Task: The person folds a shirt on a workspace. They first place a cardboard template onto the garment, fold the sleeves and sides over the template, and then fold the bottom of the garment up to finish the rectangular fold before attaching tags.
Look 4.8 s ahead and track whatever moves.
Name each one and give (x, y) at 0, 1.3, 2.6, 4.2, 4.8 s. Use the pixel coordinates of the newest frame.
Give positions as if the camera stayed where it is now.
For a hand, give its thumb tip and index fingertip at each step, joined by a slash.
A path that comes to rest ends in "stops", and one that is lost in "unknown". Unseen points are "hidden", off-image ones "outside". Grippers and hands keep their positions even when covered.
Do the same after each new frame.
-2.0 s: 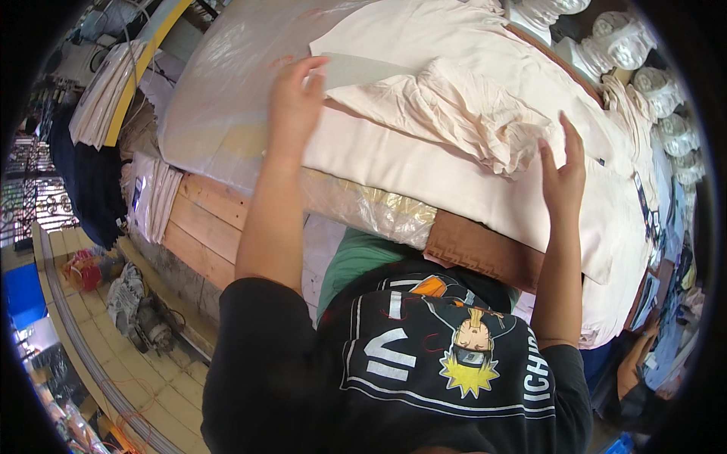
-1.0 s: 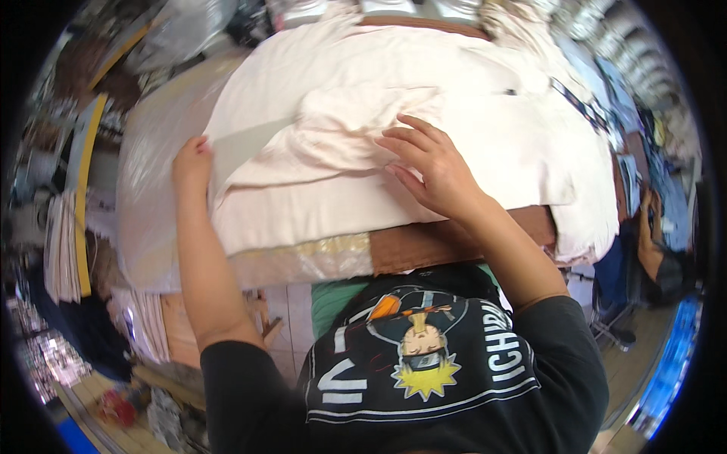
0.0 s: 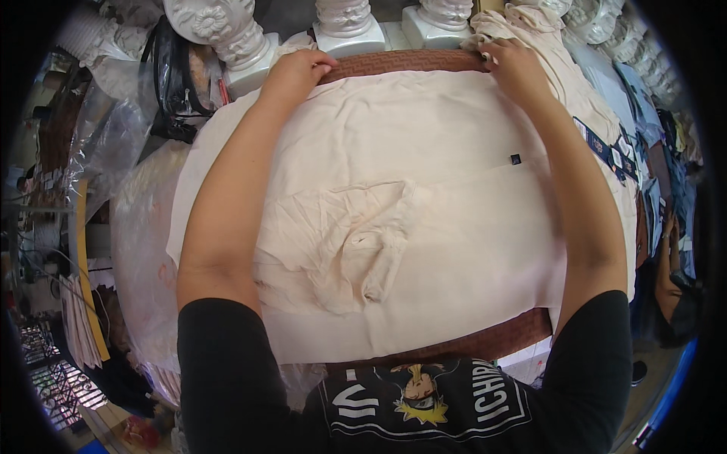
cream long-sleeved shirt: (381, 210) (387, 210) (352, 253) (396, 234) (414, 230)
left hand: (321, 67)/(323, 59) (279, 75)/(268, 75) (239, 354)/(215, 345) (244, 249)/(232, 226) (228, 231)/(212, 203)
right hand: (487, 62)/(481, 50) (513, 75)/(501, 62) (566, 252)/(568, 240) (547, 150)/(558, 153) (572, 147)/(573, 146)

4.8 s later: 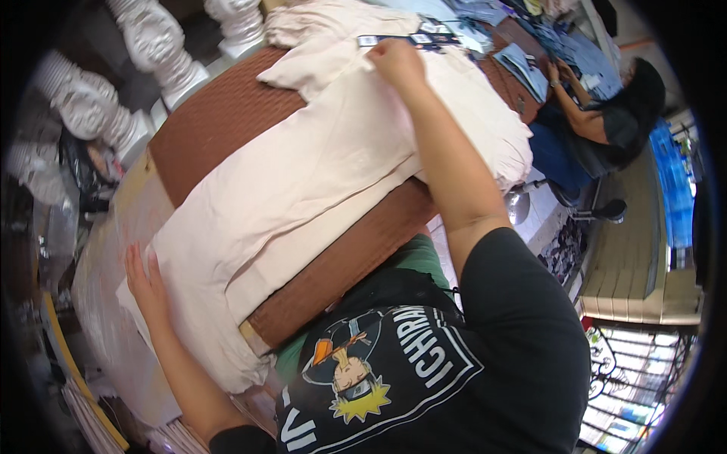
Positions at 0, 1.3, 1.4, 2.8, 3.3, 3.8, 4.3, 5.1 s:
cream long-sleeved shirt: (284, 193) (243, 237) (233, 251) (233, 246) (214, 298) (218, 307) (210, 299) (214, 282)
left hand: (151, 257)/(136, 244) (158, 254)/(137, 242) (159, 257)/(139, 248) (250, 263)/(231, 233) (243, 389)/(233, 382) (234, 411)/(247, 387) (254, 400)/(240, 366) (217, 371)/(211, 360)
right hand: (367, 56)/(373, 55) (328, 91)/(320, 66) (338, 99)/(330, 73) (267, 260)/(264, 254) (311, 357)/(294, 336) (263, 367)/(261, 371) (267, 378)/(246, 333) (275, 351)/(275, 339)

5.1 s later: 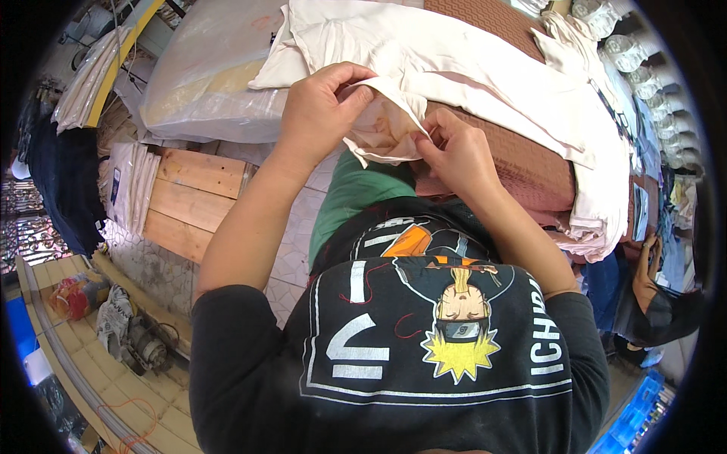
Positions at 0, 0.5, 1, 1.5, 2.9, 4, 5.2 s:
cream long-sleeved shirt: (415, 62) (416, 63) (414, 60) (426, 61) (426, 59) (443, 66) (418, 75)
left hand: (364, 90)/(369, 81) (333, 63)/(348, 60) (369, 94)/(372, 57) (353, 65)/(358, 51) (326, 38)/(317, 43) (390, 56)/(388, 45) (310, 15)/(300, 8)
right hand: (417, 139)/(423, 135) (461, 75)/(430, 64) (464, 44)/(432, 33) (441, 1)/(437, 2) outside (480, 16)/(480, 23) (436, 60)/(437, 30)

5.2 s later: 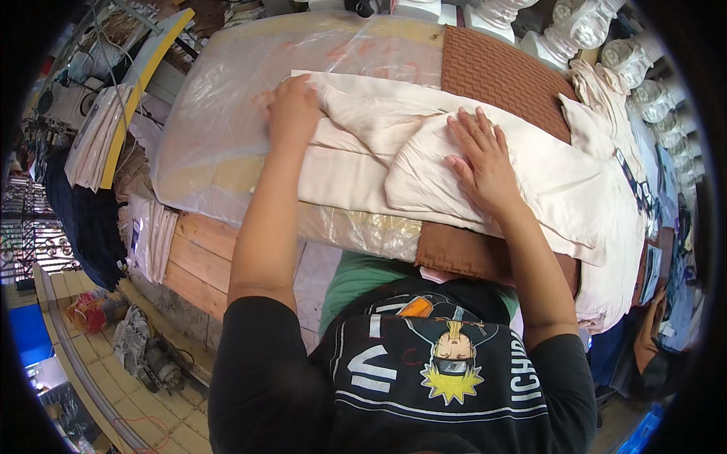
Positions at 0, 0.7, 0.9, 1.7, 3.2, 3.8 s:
cream long-sleeved shirt: (432, 159) (412, 167) (405, 174) (434, 158) (444, 161) (469, 168)
left hand: (316, 89)/(305, 77) (303, 95)/(314, 84) (294, 106)/(302, 100) (328, 118)/(334, 103) (376, 150)/(376, 131) (373, 115)/(366, 98)
right hand: (449, 159)/(454, 120) (363, 118)/(363, 109) (365, 125)/(365, 122) outside (478, 114)/(496, 108) outside

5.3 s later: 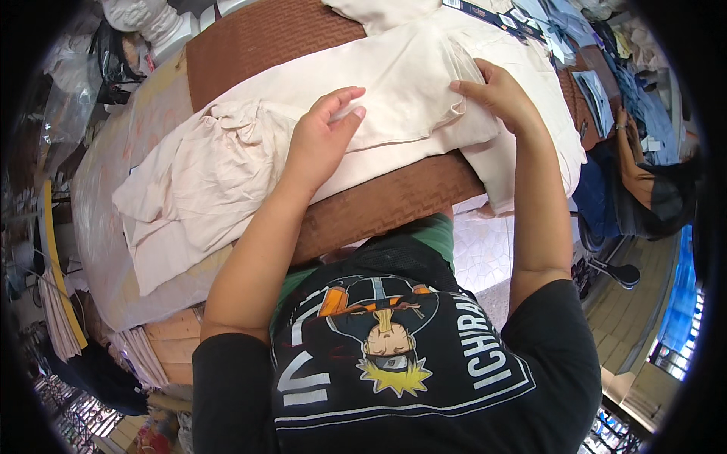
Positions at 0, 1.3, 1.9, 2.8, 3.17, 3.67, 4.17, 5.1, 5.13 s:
cream long-sleeved shirt: (284, 136) (256, 147) (255, 153) (270, 152) (266, 154) (262, 155) (264, 154) (293, 158) (293, 158)
left hand: (362, 111)/(363, 94) (330, 110)/(309, 85) (329, 110)/(304, 84) (373, 122)/(357, 75) unknown
right hand: (453, 84)/(456, 75) (394, 166)/(392, 159) (425, 157)/(425, 148) (416, 102)/(415, 98) (388, 92)/(386, 84) (385, 75)/(380, 74) (391, 67)/(389, 67) (395, 120)/(389, 110) (394, 120)/(387, 110)

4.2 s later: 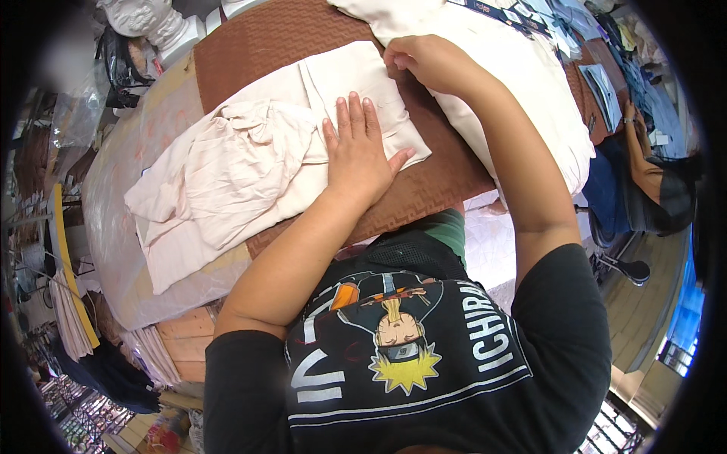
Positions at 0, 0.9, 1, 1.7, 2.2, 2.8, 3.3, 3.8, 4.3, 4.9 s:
cream long-sleeved shirt: (276, 153) (305, 156) (305, 156) (279, 159) (279, 158) (292, 157) (305, 153) (291, 156) stops
right hand: (399, 65)/(397, 65) (405, 118)/(398, 108) (403, 118)/(397, 107) (374, 114)/(372, 103) (376, 133)/(371, 131) (413, 96)/(415, 98) (423, 129)/(430, 128) (389, 36)/(380, 31) (329, 31)/(339, 43) (392, 25)/(388, 18)

